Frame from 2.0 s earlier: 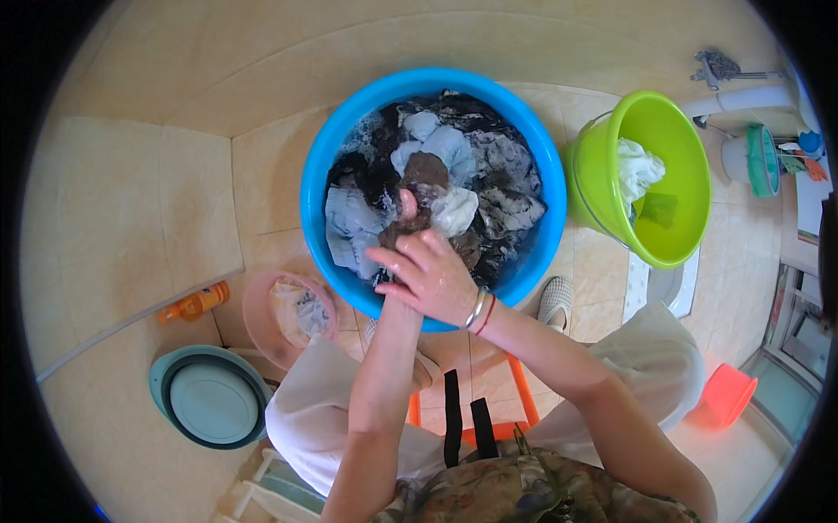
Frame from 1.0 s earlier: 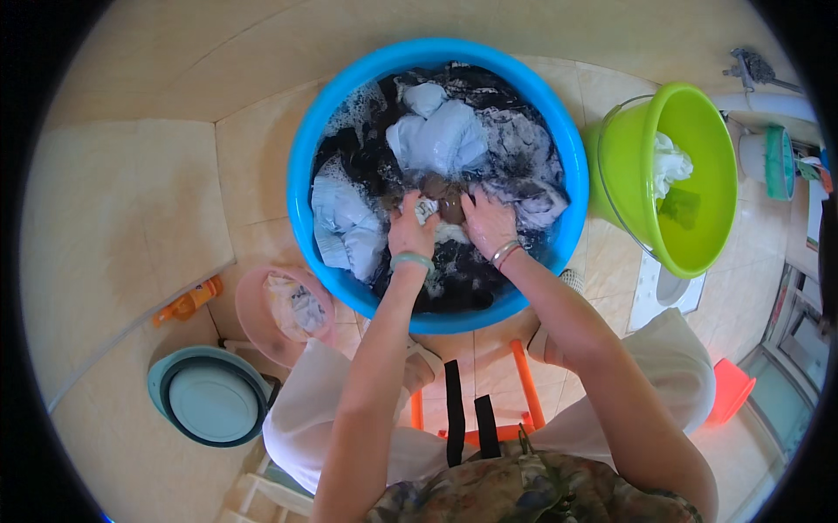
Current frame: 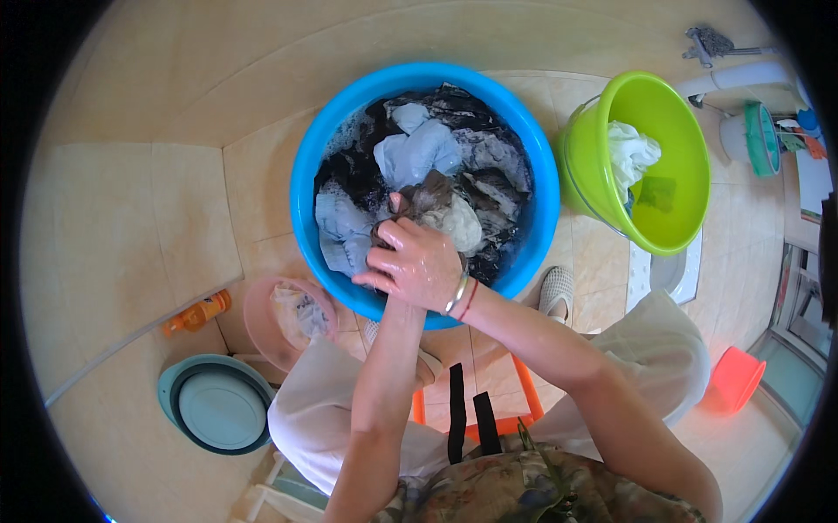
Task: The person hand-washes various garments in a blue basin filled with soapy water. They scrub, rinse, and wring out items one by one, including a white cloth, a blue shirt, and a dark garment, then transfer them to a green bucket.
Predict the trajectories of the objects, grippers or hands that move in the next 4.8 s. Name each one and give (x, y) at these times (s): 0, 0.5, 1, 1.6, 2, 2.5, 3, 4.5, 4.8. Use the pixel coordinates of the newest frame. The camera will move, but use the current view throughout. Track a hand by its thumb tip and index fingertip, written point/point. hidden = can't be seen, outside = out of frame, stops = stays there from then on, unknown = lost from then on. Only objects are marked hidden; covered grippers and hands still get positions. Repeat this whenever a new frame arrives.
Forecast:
brown and white garment: (436, 212) (437, 222) (434, 220) (447, 227) (432, 229) (456, 231) (455, 228) (467, 266) (436, 210)
left hand: (404, 205)/(426, 203) (413, 209)/(409, 204) (414, 220)/(400, 208) (432, 210)/(426, 205) (403, 205)/(430, 204) (416, 201)/(456, 187) (397, 213)/(419, 203) (484, 263)/(492, 273) (426, 204)/(404, 170)
right hand: (367, 278)/(386, 267) (453, 187)/(459, 192) (449, 227)/(450, 208) (453, 214)/(457, 205) (401, 306)/(417, 300) (477, 180)/(471, 174) (462, 188)/(479, 151) (429, 227)/(412, 214) (457, 155)/(434, 162)

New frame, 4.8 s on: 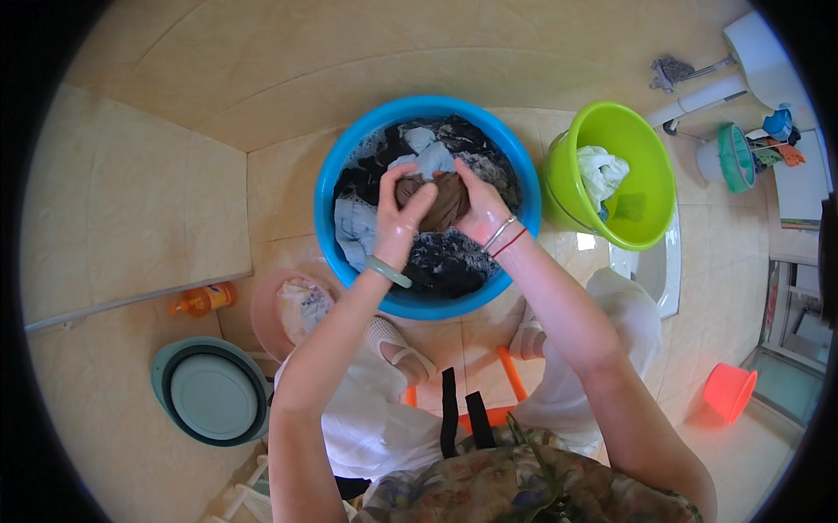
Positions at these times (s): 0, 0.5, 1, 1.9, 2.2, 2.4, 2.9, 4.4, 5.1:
brown and white garment: (437, 201) (440, 191) (599, 167) (612, 202) stops
light blue garment: (426, 160) (426, 160) (426, 160) (427, 166) (414, 178) (420, 189) (422, 194) (418, 188) (436, 211)
left hand: (430, 194)/(415, 169) (400, 157)/(435, 154) (571, 129)/(576, 138) (446, 188)/(433, 157) (414, 223)/(406, 192) (426, 223)/(417, 198) (439, 204)/(427, 190) (390, 199)/(382, 182) (424, 220)/(416, 209)
right hand: (455, 165)/(437, 170) (467, 152)/(460, 163) (618, 137)/(613, 137) (467, 164)/(465, 133) (414, 200)/(405, 176) (428, 196)/(419, 180) (457, 191)/(460, 189) (471, 173)/(470, 163) (435, 222)/(436, 206)

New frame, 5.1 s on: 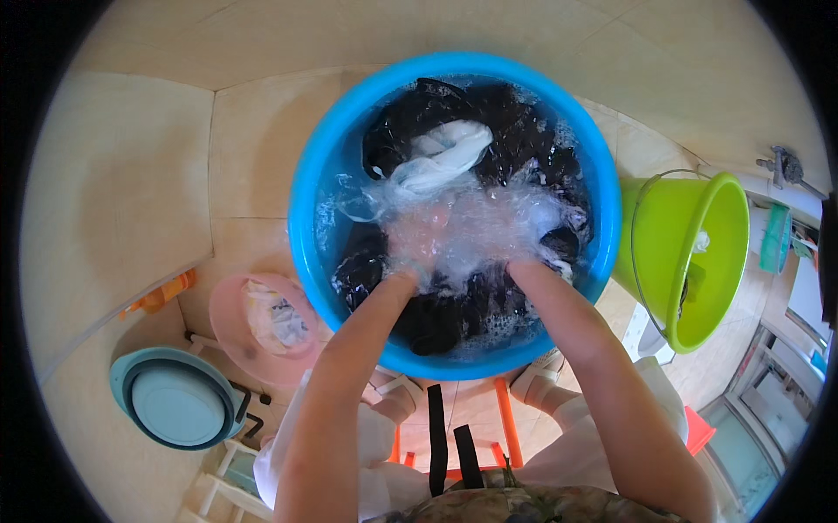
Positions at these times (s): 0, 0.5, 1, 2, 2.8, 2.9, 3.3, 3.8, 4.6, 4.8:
light blue garment: (465, 229) (477, 225) (499, 301) (448, 220) (457, 248) (463, 259) (485, 266) (485, 256) (454, 229) (440, 216)
left hand: (442, 225)/(434, 206) (433, 242)/(415, 218) (396, 239)/(460, 214) (434, 232)/(416, 195) (389, 204)/(435, 188) (381, 204)/(424, 187) (400, 221)/(432, 205) (486, 300)/(483, 286) (416, 277)/(457, 248) (424, 270)/(467, 236)
right hand: (456, 232)/(461, 206) (470, 205)/(479, 198) (414, 430)/(435, 420) (457, 238)/(469, 198) (417, 316)/(430, 304) (400, 350)/(413, 340) (417, 362)/(442, 355) (538, 235)/(523, 206) (480, 274)/(511, 217) (458, 265)/(467, 218)

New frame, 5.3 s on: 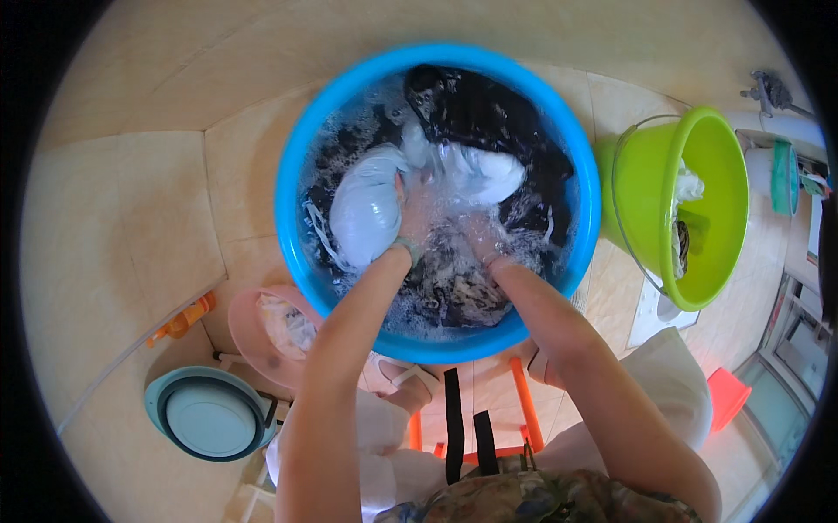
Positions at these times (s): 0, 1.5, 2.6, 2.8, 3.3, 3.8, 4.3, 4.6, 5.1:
light blue garment: (422, 194) (470, 302) (463, 267) (480, 273) (471, 256) (472, 257) (462, 239) (496, 259) (473, 260)
left hand: (443, 208)/(444, 180) (439, 392)/(444, 360) (328, 213)/(341, 187) (364, 244)/(381, 196) (383, 277)/(405, 236) (375, 250)/(405, 219) (382, 245)/(408, 214) (433, 269)/(438, 221) (510, 362)/(536, 356)
right hand: (458, 230)/(460, 218) (503, 278)/(495, 205) (589, 284)/(574, 212) (582, 277)/(555, 301) (576, 238)/(546, 208) (529, 258)/(491, 245) (549, 280)/(527, 280) (551, 280)/(561, 253) (557, 220)/(572, 172)

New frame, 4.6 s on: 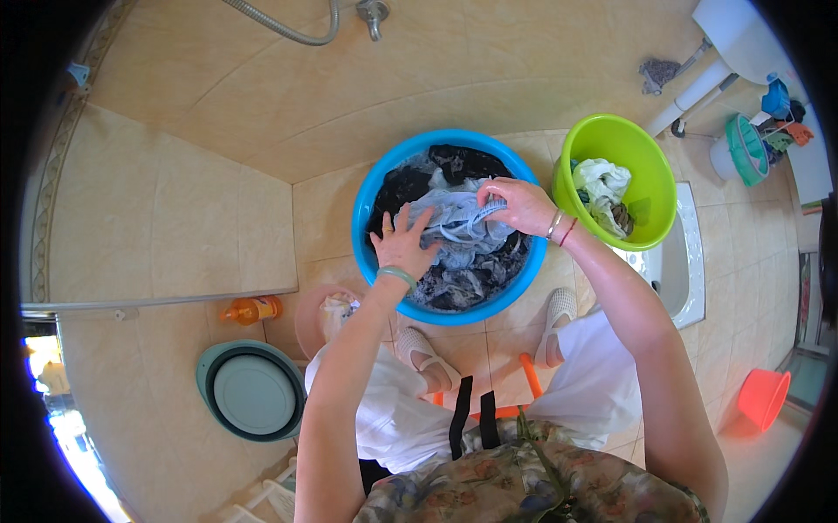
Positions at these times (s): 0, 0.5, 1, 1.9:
light blue garment: (457, 220) (447, 224) (444, 223) (435, 217)
left hand: (429, 236)/(429, 208) (481, 291)/(495, 281) (421, 244)/(413, 220) (386, 238)/(419, 262)
right hand: (485, 222)/(485, 206) (482, 193)/(491, 173) (471, 202)/(468, 196) (441, 201)/(448, 164)

